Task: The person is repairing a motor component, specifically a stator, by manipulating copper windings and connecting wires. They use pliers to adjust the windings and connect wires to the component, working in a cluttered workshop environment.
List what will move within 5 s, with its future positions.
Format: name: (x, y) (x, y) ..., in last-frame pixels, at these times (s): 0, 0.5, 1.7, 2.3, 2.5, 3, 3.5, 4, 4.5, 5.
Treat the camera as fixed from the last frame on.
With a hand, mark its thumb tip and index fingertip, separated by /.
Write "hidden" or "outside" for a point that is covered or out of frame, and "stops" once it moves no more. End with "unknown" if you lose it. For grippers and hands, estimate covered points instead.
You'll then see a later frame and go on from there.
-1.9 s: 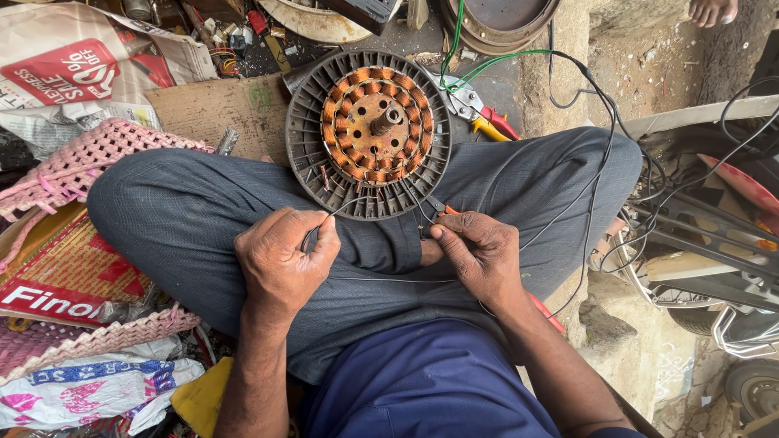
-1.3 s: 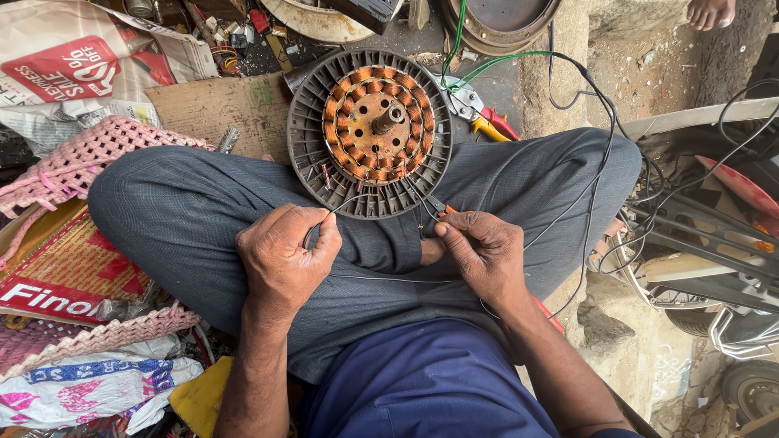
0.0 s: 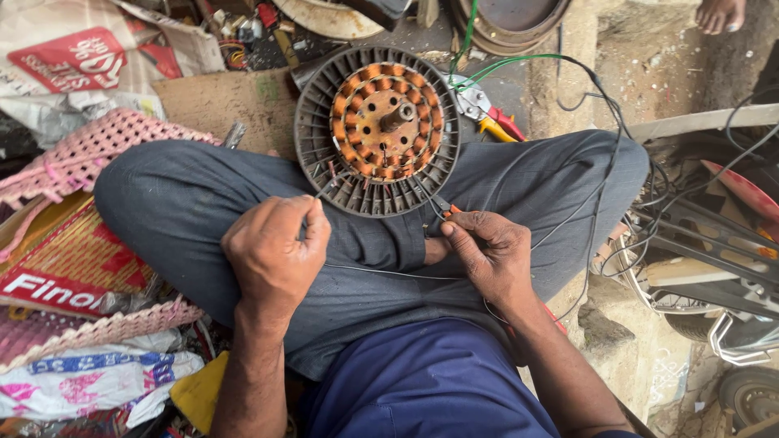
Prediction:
black test lead wire: (323, 191) (310, 173) (317, 175) (313, 174) (317, 176) (318, 176) (312, 176) (319, 178) (317, 176) (311, 173)
left hand: (314, 195)/(308, 203) (297, 184)/(298, 195) (309, 187)/(309, 202) (304, 185)/(303, 197) (310, 188)/(308, 199) (311, 188)/(309, 197) (298, 185)/(304, 199) (314, 188)/(311, 199) (313, 187)/(309, 197) (302, 183)/(304, 196)

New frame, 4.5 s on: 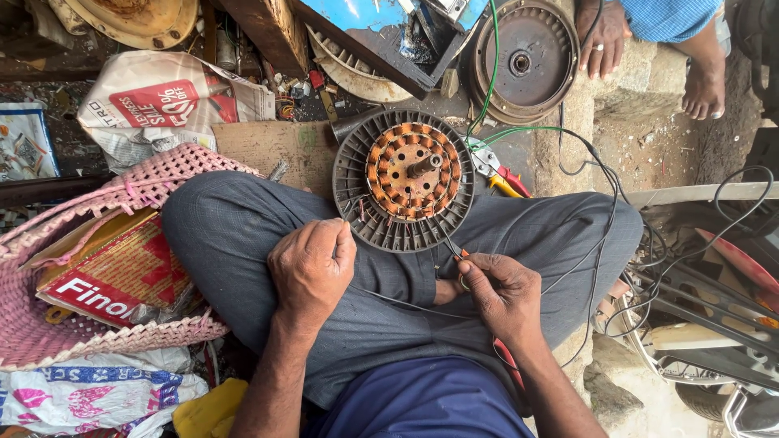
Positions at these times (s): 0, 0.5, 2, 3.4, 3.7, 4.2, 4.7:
black test lead wire: (347, 212) (342, 209) (347, 208) (349, 214) (344, 209) (348, 214) (372, 232)
left hand: (344, 221)/(340, 229) (335, 217)/(335, 228) (342, 218)/(339, 227) (344, 222)/(342, 233) (334, 217)/(337, 229) (344, 223)/(340, 229) (367, 236)/(358, 235)

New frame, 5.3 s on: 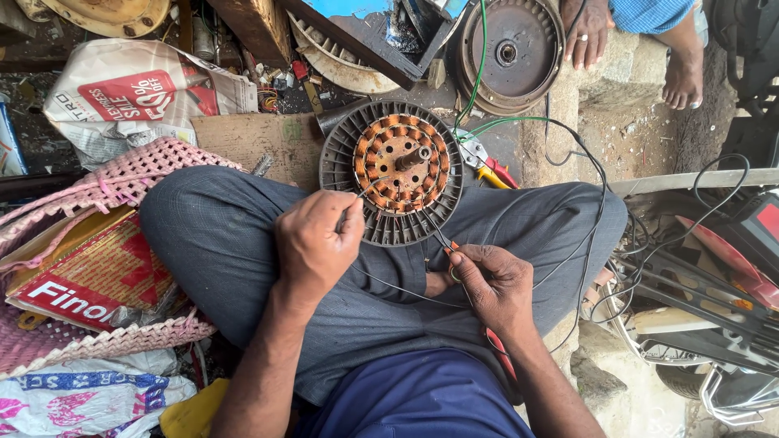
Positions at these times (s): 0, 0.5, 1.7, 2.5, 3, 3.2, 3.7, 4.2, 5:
black test lead wire: (365, 192) (369, 197) (316, 193) (367, 196) (355, 194) (355, 212) (361, 224) stops
left hand: (357, 200)/(351, 201) (363, 204)/(356, 203) (315, 214)/(317, 210) (361, 202)/(355, 204) (349, 204)/(344, 202) (350, 219)/(344, 221) (354, 230)/(349, 234) stops
right hand: (455, 258)/(454, 253) (455, 259)/(454, 254) (457, 254)/(456, 248) (457, 252)/(455, 246) (456, 253)/(454, 247) (458, 252)/(457, 244) (460, 252)/(458, 244) (463, 252)/(464, 242) (465, 251)/(465, 242)

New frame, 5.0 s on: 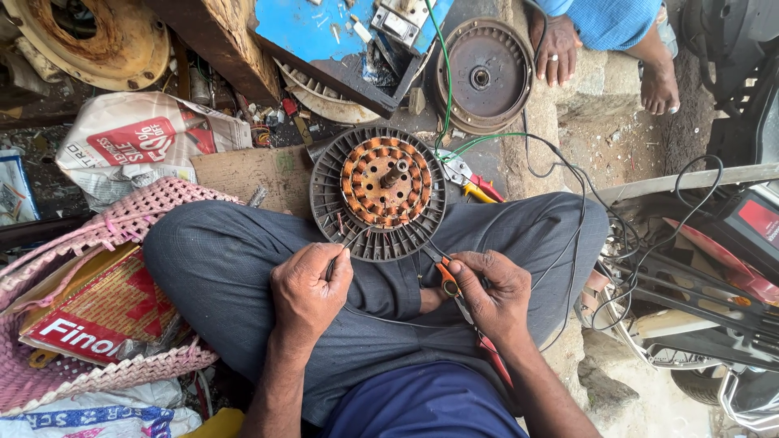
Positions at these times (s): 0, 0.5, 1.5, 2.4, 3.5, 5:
black test lead wire: (351, 242) (318, 252) (354, 212) (350, 235) (320, 235) (227, 219)
left hand: (344, 249)/(340, 251) (310, 272)/(320, 267) (347, 220)/(341, 220) (343, 243)/(338, 243) (315, 248)/(310, 243) (227, 240)/(241, 243)
right hand: (452, 265)/(452, 256) (446, 260)/(445, 256) (455, 257)/(453, 253) (453, 258)/(453, 254) (441, 252)/(441, 242) (475, 78)/(483, 39)

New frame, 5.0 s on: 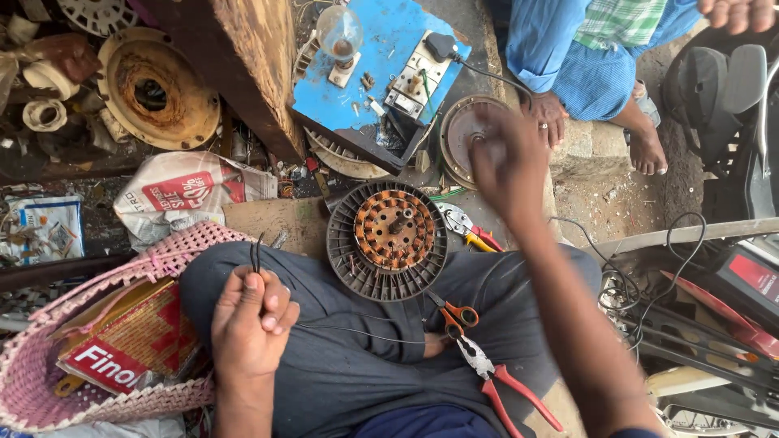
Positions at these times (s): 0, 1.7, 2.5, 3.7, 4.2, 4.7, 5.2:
black test lead wire: (256, 257) hidden (299, 211) stops
green wire with white plug: (433, 128) (465, 186) (432, 184) stops
left hand: (253, 276)/(265, 279) (331, 180)/(306, 140) (309, 215)/(298, 195) (375, 278)/(374, 275) (369, 268)/(368, 256) (366, 262)/(366, 249) (394, 264)/(399, 253)
right hand: (468, 145)/(473, 116) (492, 212)/(518, 168) (400, 235)/(398, 220) (430, 289)/(433, 284) (420, 279)/(424, 272) (437, 260)/(438, 258) (426, 262)/(427, 258)

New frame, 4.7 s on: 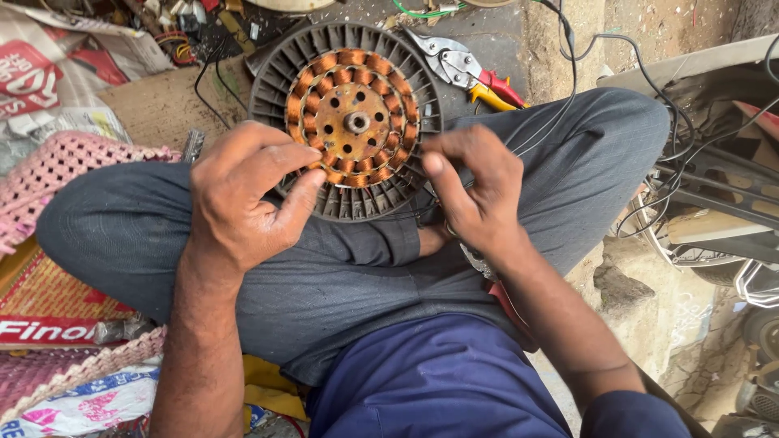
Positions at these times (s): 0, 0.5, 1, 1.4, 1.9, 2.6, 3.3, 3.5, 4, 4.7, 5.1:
left hand: (319, 174)/(311, 158) (365, 165)/(368, 150) (391, 161)/(395, 140) (398, 148)/(397, 132) (393, 141)/(391, 130) (393, 154)/(386, 149) (392, 163)/(373, 150) (392, 169)/(373, 150) (379, 164)/(370, 160) (381, 161)/(374, 162) (389, 154)/(376, 150)
right hand: (427, 154)/(429, 150) (411, 154)/(413, 148) (412, 155)/(411, 147) (411, 156)/(410, 144) (406, 162)/(408, 146) (401, 174)/(401, 153) (402, 177)/(396, 149) (401, 176)/(397, 150) (398, 177)/(396, 151) (393, 180)/(397, 150) (395, 169)/(404, 145)

